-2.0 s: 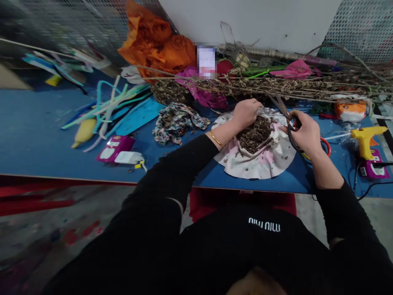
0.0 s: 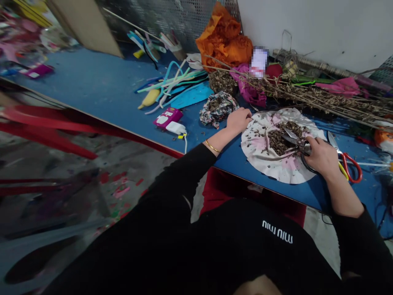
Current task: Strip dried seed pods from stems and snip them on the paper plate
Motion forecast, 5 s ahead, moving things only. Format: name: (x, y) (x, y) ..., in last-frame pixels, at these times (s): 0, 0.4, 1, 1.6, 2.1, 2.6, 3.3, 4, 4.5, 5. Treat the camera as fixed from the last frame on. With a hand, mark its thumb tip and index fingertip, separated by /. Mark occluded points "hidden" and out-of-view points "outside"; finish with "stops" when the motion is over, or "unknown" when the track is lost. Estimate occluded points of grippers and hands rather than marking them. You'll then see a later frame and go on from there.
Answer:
black-handled scissors: (299, 143) (304, 140) (298, 140) (291, 152) stops
left hand: (249, 119)/(250, 119) (249, 126)/(251, 127) (250, 129)/(252, 129) (264, 135)/(266, 135) (278, 117)/(278, 119) (310, 115)/(314, 108) (309, 118)/(312, 113) (299, 117)/(302, 110) (313, 105)/(319, 97) (346, 79)/(343, 79)
right hand: (301, 151)/(305, 140) (303, 148)/(309, 137) (297, 150)/(304, 137) (290, 162)/(291, 142) (327, 143)/(324, 138) (377, 112)/(371, 112) outside outside outside (377, 85)/(365, 83)

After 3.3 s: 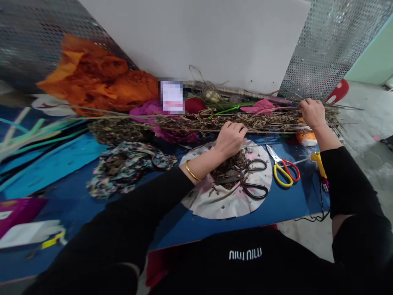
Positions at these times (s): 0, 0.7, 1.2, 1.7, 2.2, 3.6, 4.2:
long bent dried stem: (310, 103) (346, 93) (345, 82) (299, 104) (265, 126) (247, 127) (242, 126)
left hand: (246, 138)/(247, 132) (237, 140)/(238, 132) (241, 132)/(244, 123) (254, 111)/(254, 108) (188, 132)/(194, 132) (144, 144)/(151, 145) (150, 143)/(157, 145)
right hand: (301, 106)/(300, 107) (329, 88)/(328, 91) (333, 81)/(328, 79) (278, 109)/(272, 106) (305, 122)/(304, 120) (317, 122)/(315, 122) (332, 125)/(330, 123)

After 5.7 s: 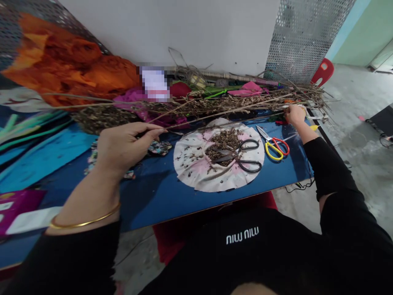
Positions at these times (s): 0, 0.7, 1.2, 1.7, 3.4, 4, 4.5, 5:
long bent dried stem: (235, 111) (236, 114) (250, 114) (254, 123) outside (224, 119) (246, 118) (281, 55)
left hand: (157, 129)/(163, 131) (164, 130)/(169, 132) (179, 126)/(185, 128) (224, 130)/(226, 131) (210, 89)/(204, 94) (208, 118)/(207, 115) (222, 110)/(224, 116) (212, 128)/(208, 123)
right hand: (289, 112)/(288, 112) (248, 142)/(244, 139) (263, 120)/(260, 109) (263, 126)/(259, 127) (337, 113)/(328, 108) (257, 140)/(254, 139) (251, 124)/(248, 123) (290, 55)/(294, 69)

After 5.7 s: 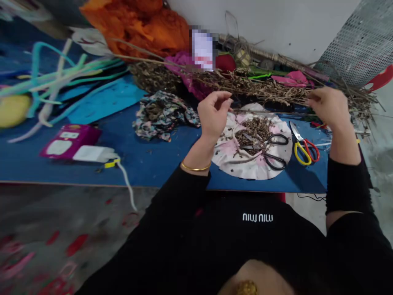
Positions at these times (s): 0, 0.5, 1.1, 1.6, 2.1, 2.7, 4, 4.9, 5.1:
left hand: (232, 100)/(231, 96) (251, 140)/(253, 142) (274, 87)/(280, 89) (277, 83)/(275, 81) (278, 71)/(274, 69) (299, 90)/(295, 91) (239, 135)/(241, 134) (236, 140)/(238, 140) (237, 141)/(238, 141)
right hand: (304, 101)/(307, 100) (277, 151)/(275, 148) (278, 150)/(274, 149) (273, 154)/(271, 156) (272, 154)/(270, 156) (269, 157)/(268, 158) (302, 97)/(298, 101) (311, 93)/(306, 90) (315, 93)/(311, 90)

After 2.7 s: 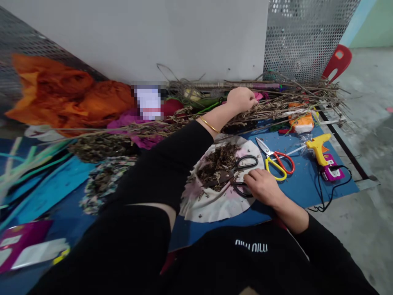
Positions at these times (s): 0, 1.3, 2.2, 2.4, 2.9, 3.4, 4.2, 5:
short bare twig: hidden hidden hidden hidden (283, 87) (288, 31) (276, 50) (279, 95)
left hand: (255, 101)/(254, 103) (201, 171)/(207, 168) (200, 179)/(205, 175) (201, 180)/(206, 176) (204, 181)/(209, 178) (202, 181)/(208, 178) (216, 165)/(222, 160) (259, 131)/(256, 135)
right hand: (246, 181)/(246, 181) (261, 107)/(261, 111) (265, 102)/(262, 99) (270, 99)/(268, 97) (277, 91)/(274, 92) (311, 38)/(309, 37) (291, 39)/(289, 40) (260, 122)/(253, 117)

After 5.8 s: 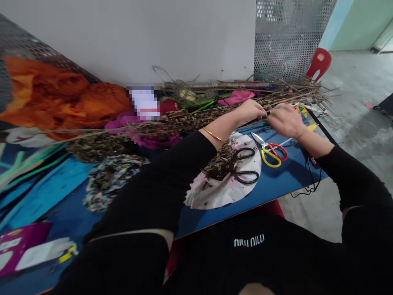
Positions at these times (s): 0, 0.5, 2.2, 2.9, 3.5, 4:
small bunch of dried stems: (282, 102) (292, 87) (248, 89) (198, 80) (260, 93) (277, 60)
crumpled white scrap: hidden (287, 105) (262, 99) (266, 117) (283, 121) (283, 121)
left hand: (266, 118)/(265, 118) (259, 109)/(258, 109) (194, 123)/(194, 125) (131, 145)/(128, 147) (202, 138)/(204, 139) (187, 140)/(185, 137)
right hand: (271, 118)/(268, 119) (296, 105)/(296, 107) (272, 101)/(273, 101) (275, 117)/(271, 112) (230, 101)/(242, 114) (282, 56)/(275, 64)

